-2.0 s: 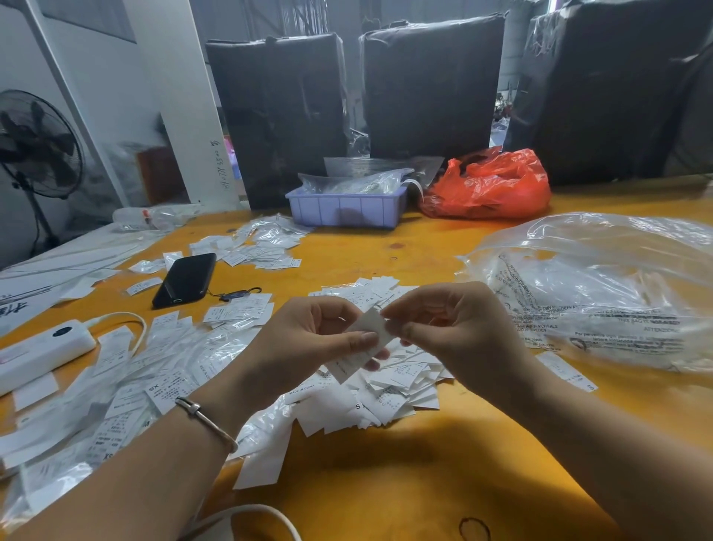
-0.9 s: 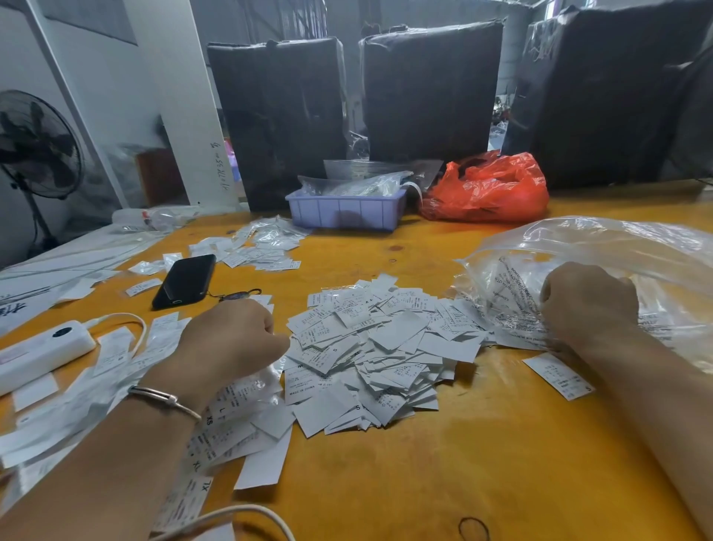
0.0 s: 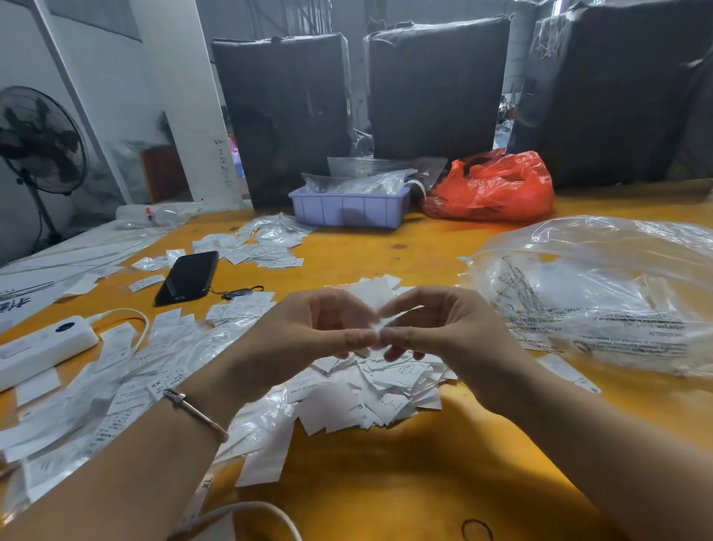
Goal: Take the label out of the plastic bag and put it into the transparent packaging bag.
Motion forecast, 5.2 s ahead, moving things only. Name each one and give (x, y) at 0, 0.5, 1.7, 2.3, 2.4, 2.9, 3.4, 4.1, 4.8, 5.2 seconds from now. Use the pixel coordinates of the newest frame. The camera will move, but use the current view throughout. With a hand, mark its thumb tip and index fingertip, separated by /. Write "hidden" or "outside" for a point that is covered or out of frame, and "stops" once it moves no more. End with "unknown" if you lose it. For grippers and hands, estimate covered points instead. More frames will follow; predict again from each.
small transparent packaging bag: (377, 327) (344, 303) (359, 333) (378, 331) (377, 328) (365, 310) (359, 317) (368, 315) (380, 331) (376, 340)
white size L label: hidden hidden (401, 363) (436, 355) (436, 352) (417, 349) (417, 364) (420, 288) (414, 299) (411, 319)
left hand: (374, 338)/(378, 322) (357, 319)/(343, 327) (358, 314)/(369, 311) (370, 334)/(359, 339) (369, 330)/(360, 340) (362, 300)/(368, 302) (370, 321)/(363, 314) (375, 337)/(370, 326) (382, 345)/(369, 330) (383, 342)/(377, 332)
right hand: (382, 337)/(381, 318) (371, 350)/(385, 334) (368, 338)/(367, 349) (385, 322)/(395, 335) (387, 326)/(396, 331) (388, 325)/(382, 316) (376, 335)/(376, 337) (411, 297)/(410, 286) (402, 307)/(406, 299) (399, 324)/(397, 322)

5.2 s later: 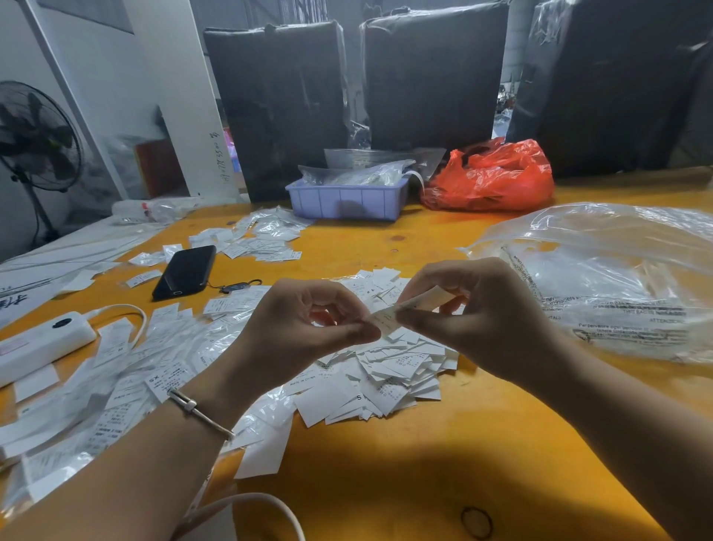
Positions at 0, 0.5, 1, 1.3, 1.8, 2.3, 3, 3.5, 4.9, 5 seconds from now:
small transparent packaging bag: (373, 331) (377, 316) (362, 334) (354, 343) (324, 327) hidden hidden hidden hidden hidden
white size L label: (409, 309) (388, 303) (362, 332) (354, 343) (324, 327) hidden hidden hidden hidden hidden
small transparent packaging bag: hidden hidden hidden hidden hidden hidden hidden hidden (371, 330) (357, 325)
left hand: (380, 332)/(375, 323) (373, 323)/(378, 321) (376, 326)/(381, 322) (374, 329)/(375, 305) (344, 303)/(351, 277) (270, 310)/(277, 316) (307, 314)/(309, 304) (324, 319)/(326, 310) (359, 344)/(362, 324) (351, 336)/(353, 333)
right hand: (397, 315)/(395, 312) (423, 287)/(413, 277) (388, 316)/(392, 304) (391, 321)/(381, 312) (463, 282)/(456, 289) (571, 293)/(566, 292) (553, 262)/(552, 277) (565, 283)/(553, 270) (418, 309)/(395, 293) (420, 314)/(405, 293)

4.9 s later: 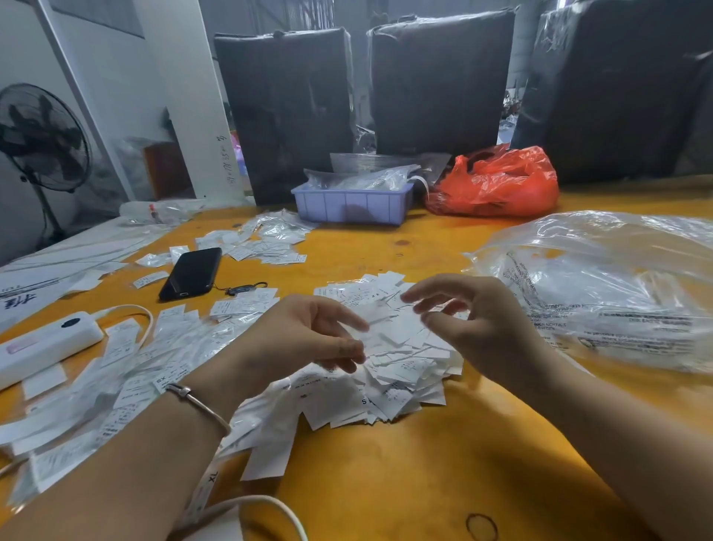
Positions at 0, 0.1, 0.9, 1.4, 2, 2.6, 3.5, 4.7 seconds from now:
small transparent packaging bag: (377, 335) (363, 329) (358, 309) (375, 322) (378, 322) (379, 339) (377, 348) (386, 356)
white size S label: hidden hidden (423, 293) (421, 322) (419, 329) (407, 313) (419, 283) (412, 300)
left hand: (365, 348)/(368, 328) (357, 340)/(359, 337) (362, 325)/(351, 322) (369, 340)/(365, 330) (380, 343)/(384, 342) (383, 348)/(382, 344) (376, 340)/(376, 332) (383, 348)/(382, 335)
right hand: (424, 314)/(401, 298) (426, 319)/(411, 298) (425, 299)/(422, 297) (400, 310)/(390, 306) (386, 325)/(388, 330) (378, 340)/(383, 332) (417, 298)/(408, 282) (406, 312)/(405, 307)

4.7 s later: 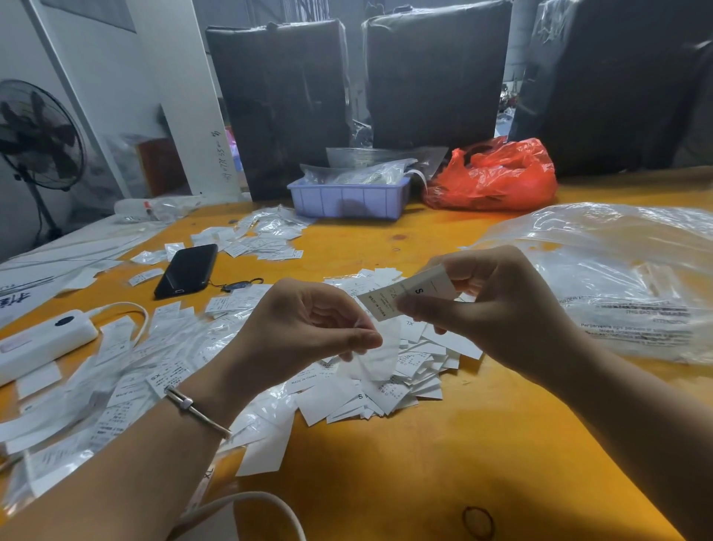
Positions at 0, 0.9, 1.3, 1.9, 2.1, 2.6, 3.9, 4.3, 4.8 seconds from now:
small transparent packaging bag: (381, 350) (383, 345) (386, 331) (368, 360) (364, 358) (349, 344) hidden hidden hidden
white size S label: (407, 293) (396, 319) (393, 312) (368, 359) (364, 358) (349, 344) hidden hidden hidden
left hand: (377, 342)/(377, 329) (380, 345)/(380, 340) (385, 337)/(385, 340) (384, 342)/(384, 345) (381, 336)/(381, 340) (371, 316)/(372, 291) (228, 319)/(260, 323) (293, 307)/(305, 305) (355, 318)/(355, 309)
right hand: (401, 305)/(400, 301) (414, 300)/(405, 289) (411, 292)/(404, 272) (394, 333)/(386, 324) (394, 322)/(382, 315) (380, 340)/(373, 309) (544, 291)/(553, 271) (569, 291)/(560, 290) (450, 280)/(454, 274)

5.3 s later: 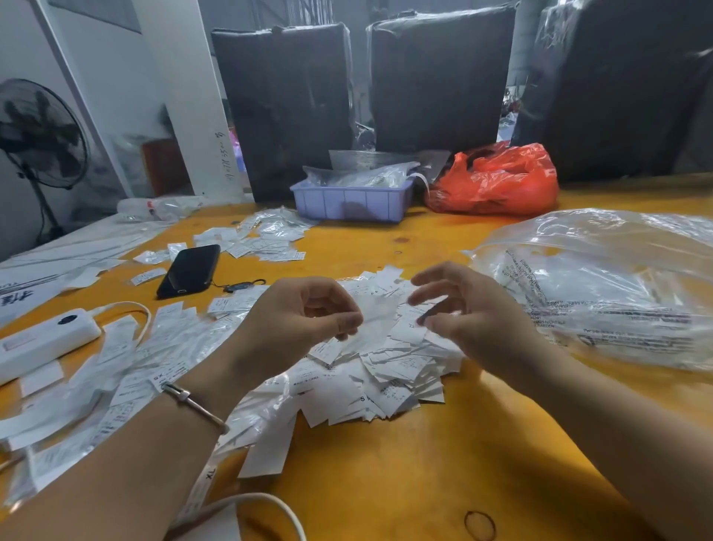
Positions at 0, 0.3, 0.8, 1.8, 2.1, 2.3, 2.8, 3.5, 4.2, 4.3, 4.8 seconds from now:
small transparent packaging bag: (375, 317) (361, 308) (356, 324) (372, 305) (370, 305) (371, 306) (377, 321) (379, 318) (376, 318) (376, 324) (379, 328)
white size XL label: hidden hidden hidden (424, 269) (422, 270) (421, 270) (424, 265) (424, 271) (416, 285) (413, 294) (409, 303)
left hand: (360, 322)/(358, 318) (356, 327)/(346, 315) (344, 334)/(357, 323) (364, 318)/(364, 302) (360, 310)/(359, 304) (362, 315)/(358, 304) (371, 328)/(369, 301) (373, 333)/(369, 299) (371, 329)/(368, 299) (371, 329)/(368, 304) (375, 332)/(372, 313)
right hand: (431, 320)/(411, 287) (401, 346)/(409, 312) (426, 302)/(416, 302) (425, 282)/(437, 249) (425, 289)/(431, 235) (422, 290)/(430, 232) (432, 273)/(436, 257) (430, 278)/(432, 266) (423, 293)/(423, 280) (418, 301)/(414, 289) (416, 305)/(412, 298)

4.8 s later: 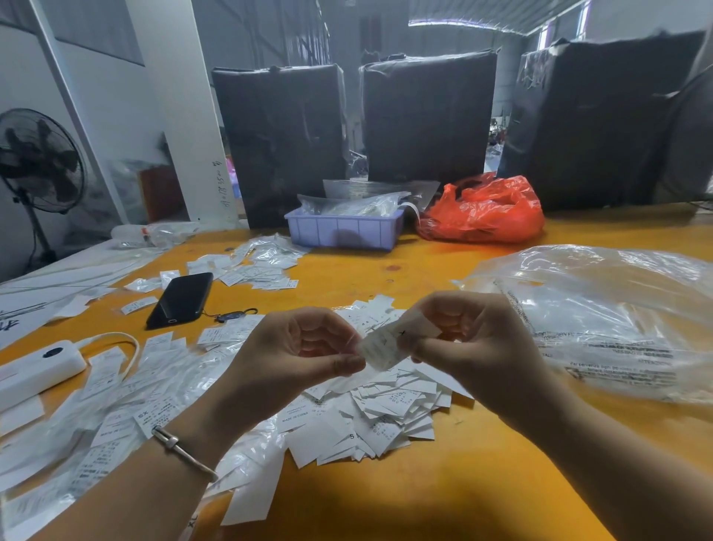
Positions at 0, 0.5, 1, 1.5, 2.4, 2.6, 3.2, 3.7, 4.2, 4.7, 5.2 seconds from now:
small transparent packaging bag: (368, 364) (372, 361) (364, 361) (368, 365) (361, 372) (366, 358) (354, 374) (357, 383) (361, 387) (258, 403) (258, 410)
white size XL label: (398, 339) (411, 313) (410, 316) (405, 338) (383, 365) (375, 352) (355, 372) (357, 383) (361, 387) (258, 403) (258, 410)
left hand: (364, 368)/(362, 348) (363, 367)/(361, 346) (360, 363)/(356, 341) (364, 363)/(361, 345) (362, 363)/(362, 352) (357, 350)/(353, 342) (366, 364)/(365, 344) (367, 367)/(374, 323) (353, 365)/(370, 347) (257, 350)/(274, 366) (267, 357)/(300, 359)
right hand: (405, 340)/(401, 334) (417, 321)/(415, 312) (414, 322)/(419, 314) (406, 332)/(405, 336) (386, 366)/(385, 352) (404, 337)/(407, 334) (383, 358)/(375, 346) (377, 365)/(374, 345) (379, 358)/(392, 341) (523, 318)/(511, 313) (563, 327)/(554, 330)

